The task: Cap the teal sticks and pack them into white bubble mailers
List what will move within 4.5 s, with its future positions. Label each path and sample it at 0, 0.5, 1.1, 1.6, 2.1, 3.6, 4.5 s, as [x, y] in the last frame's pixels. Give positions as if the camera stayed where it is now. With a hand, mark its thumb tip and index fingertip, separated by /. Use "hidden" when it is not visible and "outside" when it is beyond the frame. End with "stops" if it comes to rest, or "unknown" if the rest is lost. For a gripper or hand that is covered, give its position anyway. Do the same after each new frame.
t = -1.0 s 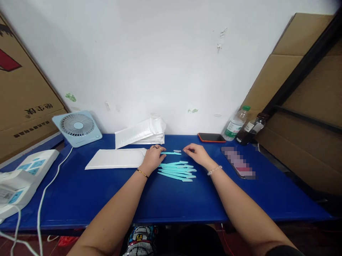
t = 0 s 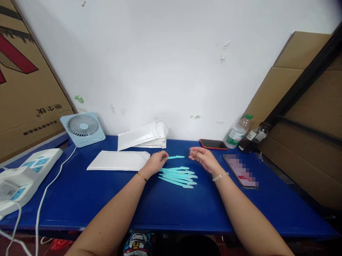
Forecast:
white bubble mailer: [119, 161] [119, 161] [119, 161] [119, 161] [119, 161] [133, 160] [181, 195]
bunch of teal sticks: [178, 176] [178, 176] [178, 176] [184, 176] [176, 178] [201, 175] hidden
teal stick: [175, 157] [175, 157] [176, 164] hidden hidden hidden hidden
clear plastic cap: [189, 156] [185, 156] [184, 164] hidden hidden hidden hidden
left hand: [167, 158]/[168, 159] [166, 158]/[167, 159] [175, 168]/[175, 161] [177, 178]/[178, 174] [153, 161]/[160, 156] [140, 163]/[148, 151] [185, 208]/[186, 171]
right hand: [193, 153]/[190, 151] [188, 157]/[185, 157] [185, 163]/[183, 163] [185, 185]/[181, 173] [188, 187]/[186, 181] [195, 185]/[195, 180] unknown

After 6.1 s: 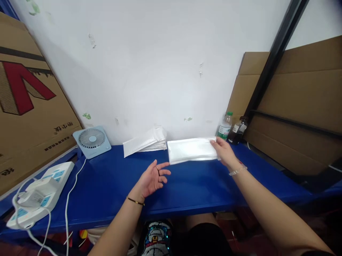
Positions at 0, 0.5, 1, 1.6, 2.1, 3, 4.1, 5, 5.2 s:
white bubble mailer: [193, 150] [183, 144] stops
white bubble mailer: [142, 142] [145, 138] [146, 131] [166, 163] [169, 158] [163, 153] [132, 140] [126, 166] [126, 166]
bunch of teal sticks: hidden hidden hidden hidden hidden [187, 162] [177, 162] [183, 164] [183, 164]
left hand: [160, 162]/[167, 165] [148, 151]/[141, 131] [147, 146]/[145, 132] [164, 173]/[169, 155] [161, 167]/[171, 153] [157, 161]/[169, 149] [136, 152]/[147, 139] [179, 174]/[177, 154] [179, 170]/[176, 159]
right hand: [211, 142]/[209, 141] [195, 137]/[195, 138] [188, 148]/[187, 144] [183, 161]/[183, 159] [190, 164]/[183, 159] [190, 164]/[188, 164] [187, 168]/[187, 162] [193, 171]/[191, 156] [190, 169]/[187, 159]

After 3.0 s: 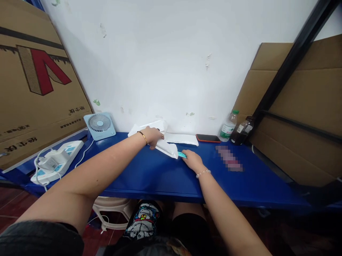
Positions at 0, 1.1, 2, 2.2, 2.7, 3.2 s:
white bubble mailer: [157, 142] [129, 126] [123, 149] stops
bunch of teal sticks: [181, 154] [171, 153] [176, 156] [176, 156] [175, 158] [173, 156]
left hand: [151, 148]/[164, 140] [132, 138]/[144, 128] [171, 164]/[173, 146] [172, 160]/[172, 150] [165, 147]/[166, 147] [169, 159]/[168, 149]
right hand: [183, 157]/[182, 157] [180, 160]/[181, 155] [185, 163]/[186, 149] [182, 161]/[181, 151] [189, 147]/[185, 145] [181, 154]/[179, 150]

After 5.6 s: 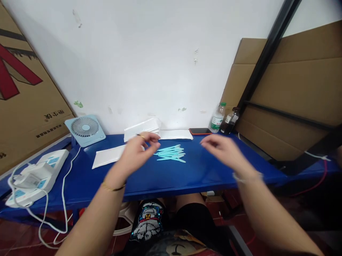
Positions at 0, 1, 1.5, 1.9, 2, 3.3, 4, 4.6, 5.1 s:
teal stick: [172, 159] [176, 165] [166, 166] stops
teal stick: hidden hidden [169, 154] [170, 161] stops
left hand: [158, 147]/[158, 141] [171, 164]/[172, 167] [163, 156]/[163, 155] [163, 159]/[161, 163] [163, 160]/[162, 163] [165, 156]/[164, 159] [163, 154]/[164, 155] [162, 157]/[161, 159] [164, 152]/[163, 154]
right hand: [202, 147]/[199, 146] [185, 163]/[185, 165] [181, 154]/[180, 153] [186, 158]/[186, 160] [186, 158]/[187, 158] [181, 156]/[181, 158] [181, 154]/[180, 156] [185, 153]/[186, 156] [180, 153]/[181, 153]

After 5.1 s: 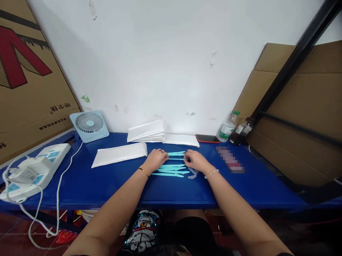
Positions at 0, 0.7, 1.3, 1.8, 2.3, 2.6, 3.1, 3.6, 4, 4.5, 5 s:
clear plastic cap: hidden hidden hidden hidden hidden hidden [183, 154] [186, 152] [183, 147] [181, 150] [180, 151]
left hand: [168, 158]/[167, 160] [166, 160]/[167, 159] [166, 162]/[166, 160] [166, 158]/[167, 154] [167, 157]/[167, 158] [164, 155]/[164, 157] [166, 155]/[166, 152] [164, 150]/[164, 152] [165, 150]/[164, 152] [166, 151]/[166, 152] [171, 155]/[170, 151]
right hand: [185, 161]/[185, 161] [187, 157]/[187, 156] [192, 159]/[190, 159] [184, 158]/[183, 160] [186, 158]/[185, 160] [189, 158]/[187, 159] [183, 154]/[183, 153] [188, 154]/[187, 154] [186, 148]/[184, 148] [185, 149]/[182, 150] [184, 150]/[181, 150]

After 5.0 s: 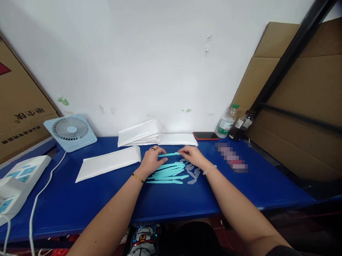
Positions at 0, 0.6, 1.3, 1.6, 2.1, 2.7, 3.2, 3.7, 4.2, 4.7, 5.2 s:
teal stick: hidden hidden hidden hidden hidden hidden hidden hidden [174, 168] [174, 164] [174, 161]
left hand: [167, 159]/[166, 155] [166, 160]/[164, 161] [167, 160]/[165, 160] [169, 164]/[166, 161] [166, 162]/[163, 163] [167, 160]/[166, 158] [168, 165]/[165, 166] [169, 165]/[167, 165] [168, 169]/[167, 169] [167, 165]/[167, 168] [170, 169]/[168, 168]
right hand: [181, 153]/[178, 152] [186, 158]/[184, 158] [180, 157]/[178, 159] [186, 153]/[183, 153] [188, 160]/[187, 160] [179, 158]/[178, 159] [187, 164]/[187, 164] [182, 163]/[180, 163] [192, 171]/[192, 169] [184, 165]/[185, 165] [193, 166]/[192, 165]

